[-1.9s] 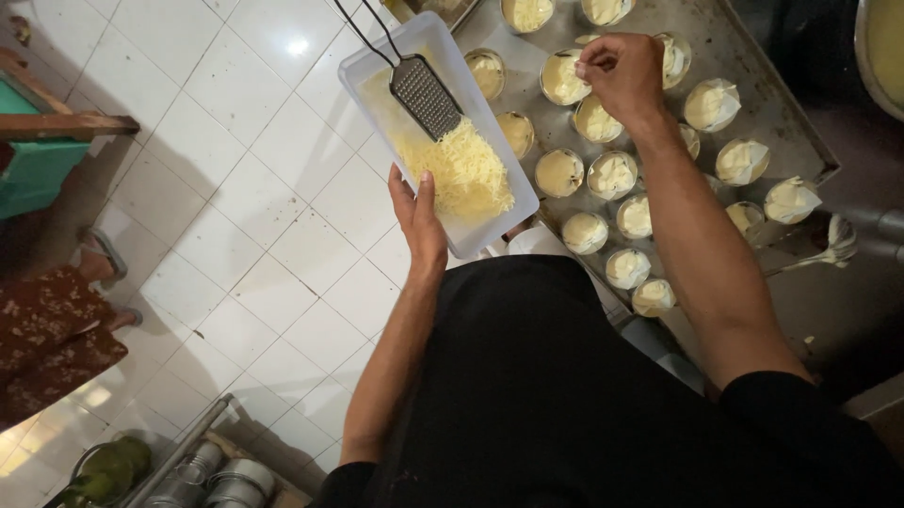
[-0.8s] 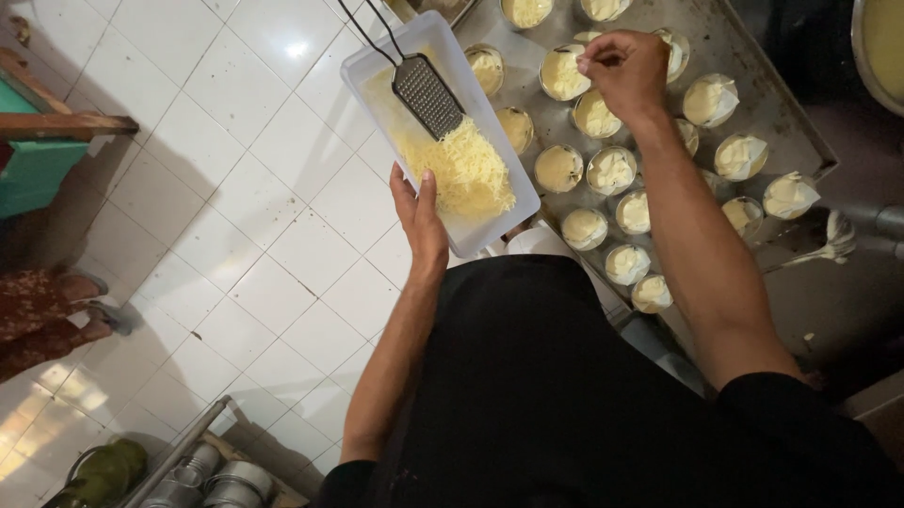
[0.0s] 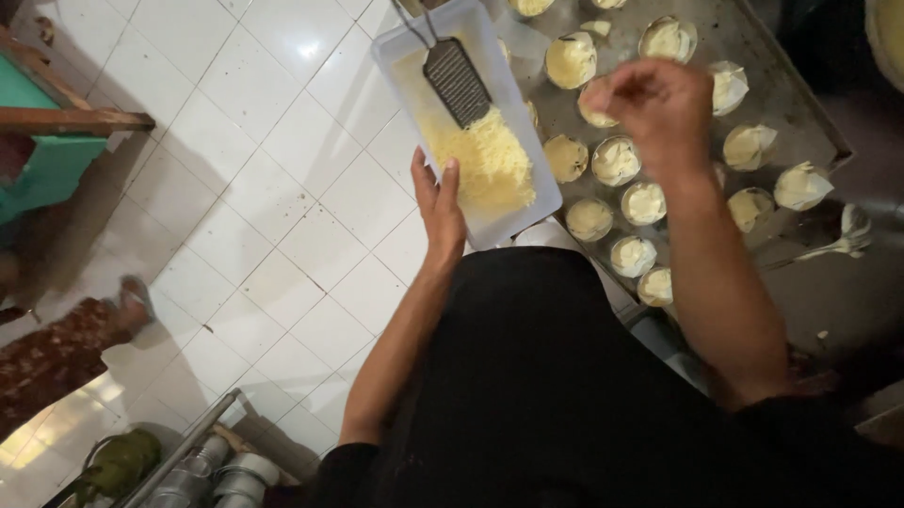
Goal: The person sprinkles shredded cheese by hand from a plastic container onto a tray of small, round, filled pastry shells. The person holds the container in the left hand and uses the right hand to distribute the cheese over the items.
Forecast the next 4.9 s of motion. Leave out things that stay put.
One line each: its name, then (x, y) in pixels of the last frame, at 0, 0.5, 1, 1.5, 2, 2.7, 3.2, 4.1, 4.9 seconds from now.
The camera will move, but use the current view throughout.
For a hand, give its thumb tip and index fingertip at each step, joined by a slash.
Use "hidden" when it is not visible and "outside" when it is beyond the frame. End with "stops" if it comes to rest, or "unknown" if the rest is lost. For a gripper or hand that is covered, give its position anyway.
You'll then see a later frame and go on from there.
translucent plastic container with shredded cheese and grater: (468, 121) (480, 170) (462, 225) (478, 223) (482, 235) (494, 225) (469, 235) (473, 227) (483, 221)
left hand: (451, 162)/(419, 147) (480, 211)/(442, 188) (469, 265)/(439, 247) (470, 269)/(445, 240) (471, 281)/(444, 252) (483, 268)/(456, 243) (464, 279)/(438, 258) (466, 269)/(440, 248) (473, 262)/(444, 244)
right hand: (595, 95)/(607, 85) (493, 230)/(488, 219) (496, 267)/(494, 274) (505, 289)/(503, 276) (506, 292)/(499, 295) (597, 187)/(604, 176) (571, 151)/(573, 148) (604, 200)/(604, 187) (600, 218)/(594, 208)

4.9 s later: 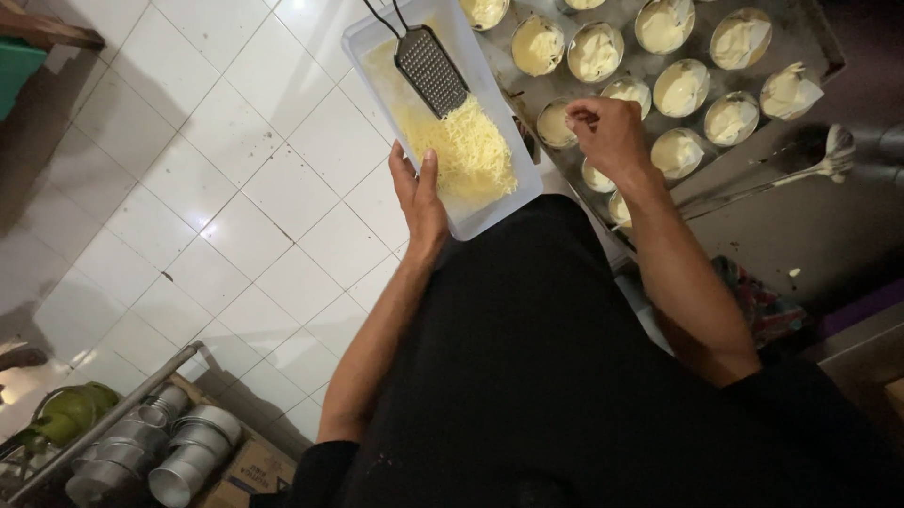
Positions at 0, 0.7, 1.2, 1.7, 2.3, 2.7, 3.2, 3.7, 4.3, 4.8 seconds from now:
translucent plastic container with shredded cheese and grater: (442, 113) (459, 104) (458, 105) (464, 112) (452, 115) (451, 109) (463, 79) (448, 26) (449, 14) (509, 47)
left hand: (428, 157)/(399, 143) (446, 144)/(413, 126) (449, 149)/(417, 130) (451, 151)/(421, 132) (437, 155)/(407, 143) (436, 147)/(413, 132) (447, 118)/(422, 105) (412, 62)/(403, 41) (402, 30)/(405, 10) (478, 76)/(453, 41)
right hand: (572, 123)/(567, 112) (499, 169)/(494, 154) (501, 163)/(497, 167) (520, 153)/(526, 154) (572, 117)/(577, 106) (569, 116)/(575, 107) (570, 121)/(572, 116) (570, 117)/(567, 115) (552, 120)/(562, 126) (509, 153)/(512, 123)

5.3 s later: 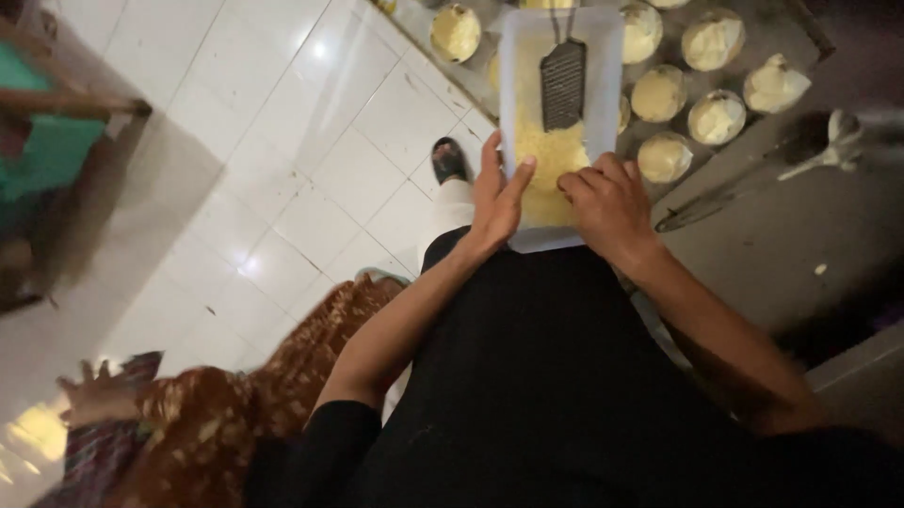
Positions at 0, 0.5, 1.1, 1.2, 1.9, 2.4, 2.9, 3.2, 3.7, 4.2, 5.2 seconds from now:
translucent plastic container with shredded cheese and grater: (559, 127) (614, 128) (597, 110) (578, 103) (445, 86) (440, 91) (454, 88) (456, 89) (467, 90) (495, 89) (487, 85)
left hand: (532, 154)/(499, 125) (587, 159)/(547, 121) (567, 139)/(527, 110) (557, 131)/(516, 103) (427, 128)/(413, 111) (421, 129)/(411, 115) (434, 122)/(423, 107) (436, 123)/(424, 108) (443, 124)/(428, 107) (471, 121)/(447, 97) (465, 115)/(440, 95)
right hand: (570, 193)/(564, 188) (617, 212)/(608, 194) (599, 190)/(585, 191) (595, 182)/(585, 185) (637, 93)/(662, 82) (617, 115)/(620, 102) (616, 112)/(619, 110) (617, 117)/(619, 112) (621, 116)/(626, 106) (505, 165)/(502, 144) (508, 136)/(505, 118)

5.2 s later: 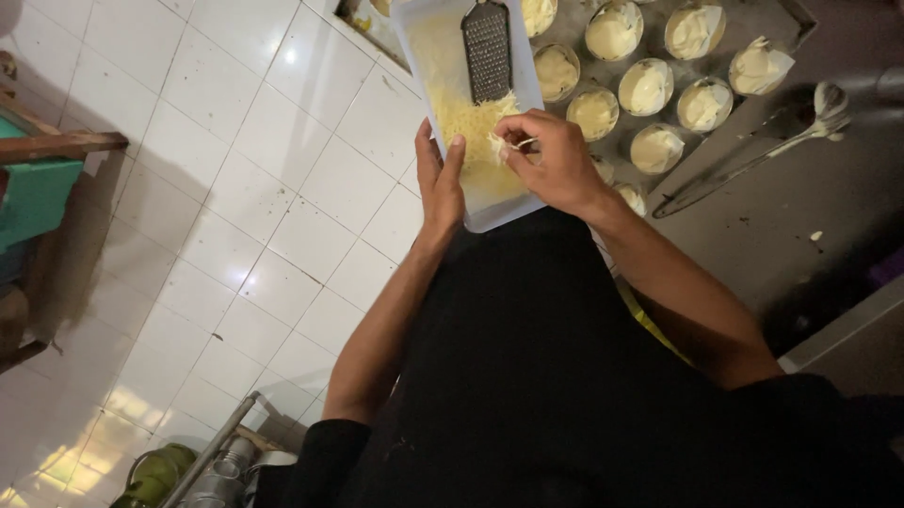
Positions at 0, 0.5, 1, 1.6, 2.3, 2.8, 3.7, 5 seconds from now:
translucent plastic container with shredded cheese and grater: (475, 100) (466, 98) (439, 102) (429, 105) (429, 107) (433, 109) (456, 110) (551, 39)
left hand: (458, 134)/(428, 112) (446, 137)/(419, 119) (421, 141)/(402, 123) (413, 145)/(395, 129) (412, 148)/(392, 132) (416, 148)/(400, 130) (439, 151)/(419, 132) (528, 67)/(495, 40)
right hand: (502, 150)/(497, 133) (535, 114)/(529, 95) (565, 72)/(562, 63) (555, 77)/(557, 70) (559, 71)/(561, 64) (562, 69)/(565, 59) (562, 66)/(567, 65) (589, 94)/(582, 83)

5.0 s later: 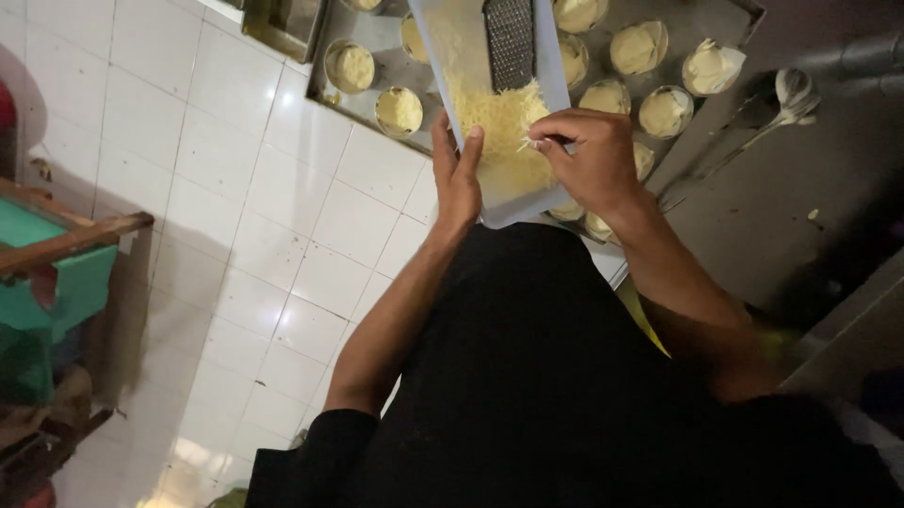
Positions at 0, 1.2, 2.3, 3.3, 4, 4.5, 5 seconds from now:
translucent plastic container with shredded cheese and grater: (494, 93) (427, 83) (434, 80) (453, 75) (458, 73) (448, 67) (419, 65)
left hand: (476, 125)/(446, 100) (408, 121)/(386, 105) (415, 117)/(393, 103) (431, 111)/(415, 92) (443, 109)/(414, 90) (436, 102)/(409, 87) (402, 103)/(383, 90)
right hand: (537, 139)/(527, 134) (569, 56)/(572, 51) (573, 62)/(573, 51) (548, 91)/(537, 95) (489, 133)/(481, 132) (501, 108)/(498, 98) (496, 63)/(497, 54)

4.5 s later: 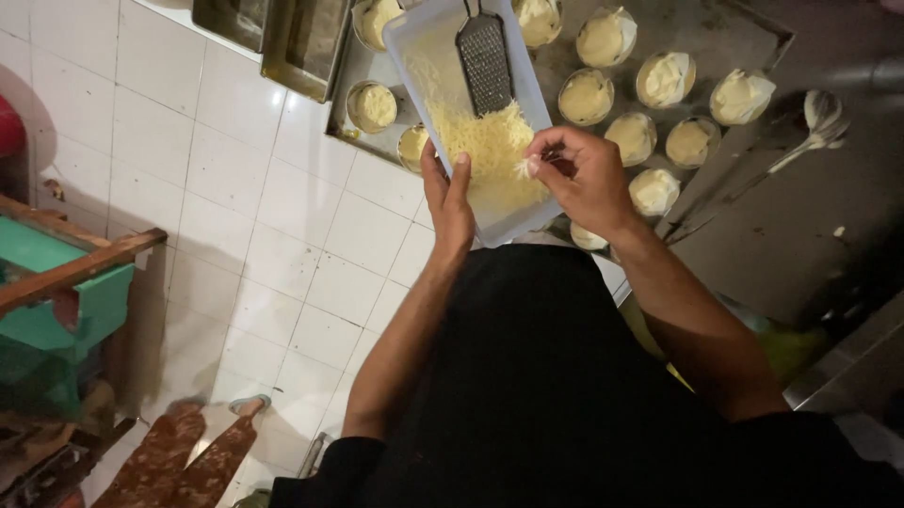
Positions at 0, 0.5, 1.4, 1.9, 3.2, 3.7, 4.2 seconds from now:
translucent plastic container with shredded cheese and grater: (475, 116) (445, 114) (360, 114) (363, 104) (375, 99) (378, 99) (383, 97)
left hand: (465, 155)/(433, 133) (429, 155)/(407, 136) (354, 160)/(347, 145) (356, 150)/(349, 137) (367, 144)/(354, 128) stops
right hand: (531, 161)/(528, 152) (527, 121)/(529, 112) (542, 9)/(541, 0) (541, 10)/(542, 7) (552, 8)/(548, 5) (548, 11)/(549, 1) (548, 1)/outside

